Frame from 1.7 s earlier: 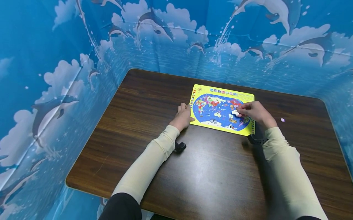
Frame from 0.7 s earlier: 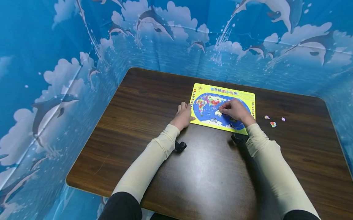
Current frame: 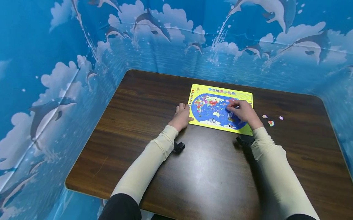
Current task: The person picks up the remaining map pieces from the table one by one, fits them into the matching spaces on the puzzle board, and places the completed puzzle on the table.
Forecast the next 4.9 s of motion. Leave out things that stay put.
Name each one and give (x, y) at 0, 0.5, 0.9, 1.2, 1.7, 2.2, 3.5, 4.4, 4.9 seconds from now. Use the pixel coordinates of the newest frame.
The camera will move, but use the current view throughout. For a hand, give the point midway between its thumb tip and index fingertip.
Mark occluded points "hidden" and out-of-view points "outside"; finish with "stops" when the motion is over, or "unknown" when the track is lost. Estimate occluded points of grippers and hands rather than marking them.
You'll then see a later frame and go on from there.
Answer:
small pink and yellow map piece: (265, 116) (265, 116) (264, 117) (264, 116) (261, 116) (255, 114) (243, 112) stops
right hand: (225, 108) (263, 110) (263, 117) (262, 117) (259, 117) (253, 114) (241, 112) (241, 114) (249, 110)

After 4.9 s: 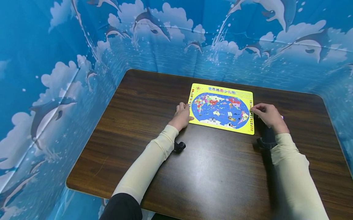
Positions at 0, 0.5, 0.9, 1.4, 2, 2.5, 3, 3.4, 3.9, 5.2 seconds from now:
tiny lilac map piece: (282, 117) (282, 117) (281, 116) (281, 116) (274, 115) (252, 109) (237, 108) (234, 108) (232, 108) (228, 100)
right hand: (249, 109) (285, 116) (281, 117) (280, 117) (273, 115) (250, 109) (235, 109) (233, 108) (232, 108) (226, 100)

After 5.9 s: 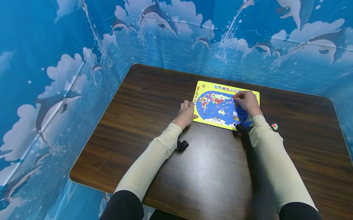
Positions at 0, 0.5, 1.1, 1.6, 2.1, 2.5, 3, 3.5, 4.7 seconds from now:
red, green and yellow map piece: (274, 126) (274, 126) (274, 126) (274, 126) (275, 126) (276, 126) (270, 128) (250, 115) hidden
right hand: (230, 98) (250, 100) (281, 120) (276, 123) (274, 124) (273, 126) (269, 127) (248, 115) unknown

